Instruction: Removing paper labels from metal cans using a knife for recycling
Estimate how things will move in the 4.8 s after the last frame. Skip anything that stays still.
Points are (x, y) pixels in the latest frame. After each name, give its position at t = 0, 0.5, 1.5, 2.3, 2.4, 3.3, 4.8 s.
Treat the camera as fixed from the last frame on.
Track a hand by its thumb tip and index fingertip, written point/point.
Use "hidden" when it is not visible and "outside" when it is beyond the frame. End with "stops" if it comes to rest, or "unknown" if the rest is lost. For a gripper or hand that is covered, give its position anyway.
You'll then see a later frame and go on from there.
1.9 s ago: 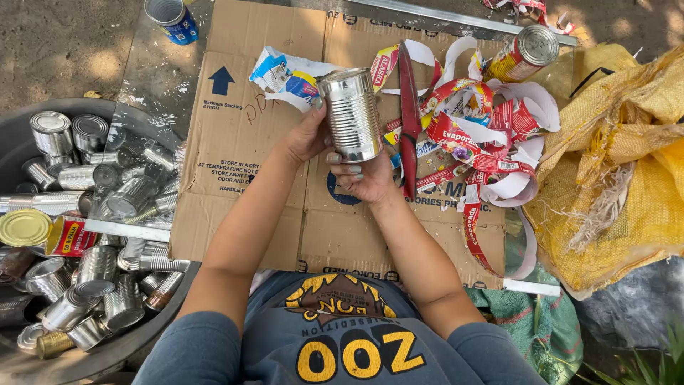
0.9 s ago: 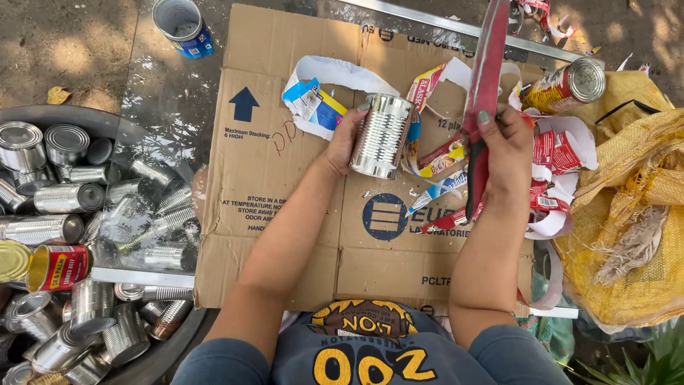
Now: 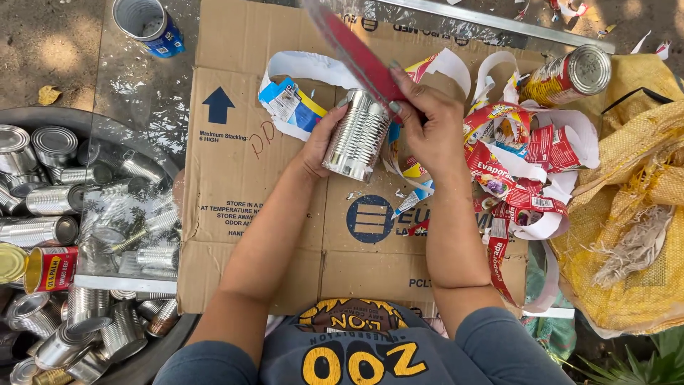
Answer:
large red-bladed knife: (385, 88) (382, 92) (385, 100) (382, 103) (388, 99) (384, 106) (393, 102)
left hand: (343, 110)/(366, 113) (342, 106)/(362, 119) (349, 115)/(364, 127) (354, 117)/(364, 129) (355, 116)/(365, 129) (349, 119)/(369, 123) (344, 117)/(366, 121)
right hand: (402, 109)/(396, 71) (391, 107)/(390, 76) (396, 117)/(394, 88) (396, 122)/(392, 93) (400, 115)/(398, 87) (404, 128)/(398, 91) (408, 123)/(407, 85)

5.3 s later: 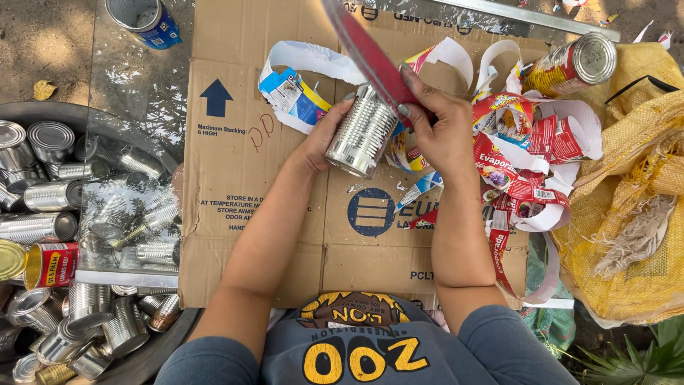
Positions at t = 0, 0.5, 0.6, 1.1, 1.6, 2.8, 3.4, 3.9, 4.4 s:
large red-bladed knife: (393, 88) (400, 86) (392, 94) (407, 88) (393, 86) (386, 91) (384, 79) (380, 83) (378, 87)
left hand: (348, 103)/(370, 109) (355, 107)/(376, 112) (355, 106)/(377, 114) (356, 98)/(370, 113) (342, 94)/(363, 101) (345, 95)/(363, 103) (346, 92)/(362, 101) (344, 90)/(359, 101) (341, 94)/(357, 104)
right hand: (409, 111)/(405, 72) (422, 111)/(416, 69) (413, 117)/(406, 78) (414, 104)/(419, 73) (403, 107)/(404, 73) (395, 108)/(392, 75) (400, 101)/(396, 69) (405, 101)/(383, 72) (402, 104)/(377, 74)

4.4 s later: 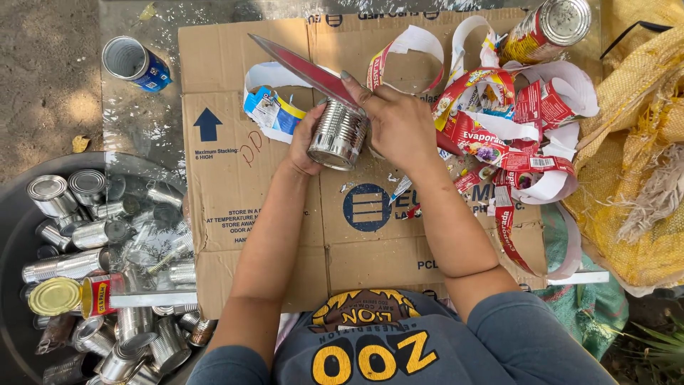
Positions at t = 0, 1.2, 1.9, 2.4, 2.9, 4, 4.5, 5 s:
large red-bladed knife: (344, 93) (352, 94) (364, 92) (347, 95) (347, 98) (348, 100) (350, 98) (344, 97)
right hand: (372, 106)/(341, 81) (387, 113)/(360, 82) (382, 114)/(372, 71) (378, 117)/(359, 85) (379, 119)/(358, 85) (381, 120)/(359, 88) (383, 119)/(359, 86) (369, 114)/(350, 105)

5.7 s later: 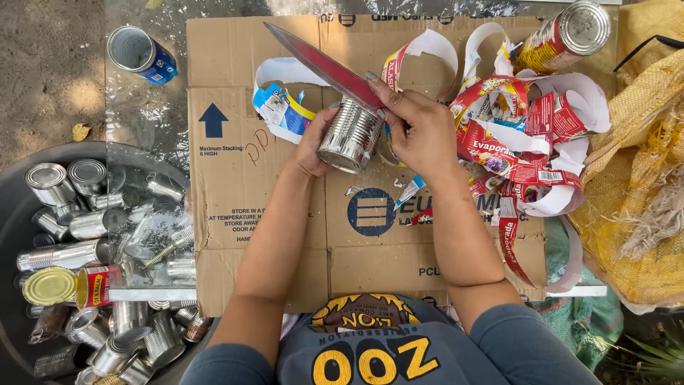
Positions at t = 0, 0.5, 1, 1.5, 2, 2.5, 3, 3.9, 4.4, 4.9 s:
large red-bladed knife: (358, 92) (360, 95) (364, 100) (364, 101) (390, 88) (407, 87) (363, 110) (355, 118) (354, 118) (363, 111)
right hand: (386, 110)/(368, 84) (394, 115)/(371, 84) (394, 118)/(371, 88) (397, 123)/(375, 92) (415, 108)/(396, 79) (425, 104)/(414, 73) (386, 124)/(373, 99) (373, 134)/(343, 105) (382, 126)/(354, 101) (384, 123)/(367, 98)

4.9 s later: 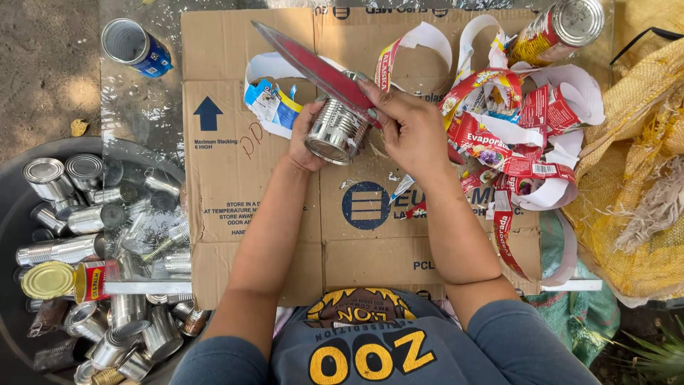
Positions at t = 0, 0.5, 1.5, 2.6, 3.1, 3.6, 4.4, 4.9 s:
large red-bladed knife: (355, 97) (353, 99) (371, 96) (351, 125) (347, 103) (347, 112) (351, 102) (343, 105)
right hand: (377, 110)/(358, 84) (379, 108)/(357, 87) (393, 119)/(382, 79) (369, 128)/(349, 109) (367, 119)/(354, 94) (367, 121)/(349, 99) (368, 117)/(358, 94) (361, 123)/(355, 94)

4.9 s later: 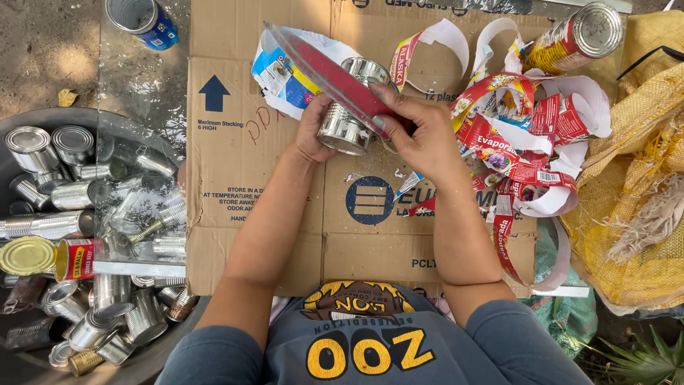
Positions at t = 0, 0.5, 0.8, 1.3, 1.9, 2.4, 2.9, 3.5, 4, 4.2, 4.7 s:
bare ribbed silver tin can: (354, 108) (354, 100) (353, 99) (352, 94) (353, 100) (348, 96) (352, 101) stops
large red-bladed knife: (361, 102) (350, 107) (350, 93) (346, 102) (357, 94) (394, 70) (396, 76) (353, 105) (355, 100) (359, 101) (358, 115)
left hand: (329, 95)/(348, 94) (326, 92)/(350, 93) (331, 83)/(353, 86) (329, 82)/(348, 84) (331, 80)/(351, 81) (327, 76)/(354, 80) (326, 74)/(364, 85) (328, 84)/(355, 90) (331, 85)/(358, 88) (340, 88)/(362, 89) (329, 95)/(354, 96)
right hand: (377, 121)/(375, 92) (348, 141)/(351, 90) (346, 138)/(358, 77) (340, 129)/(348, 83) (371, 104)/(369, 75) (402, 102)/(404, 60) (403, 112)/(405, 74) (349, 141)/(351, 110) (347, 146)/(351, 104) (349, 144)/(352, 103) (350, 144)/(348, 118)

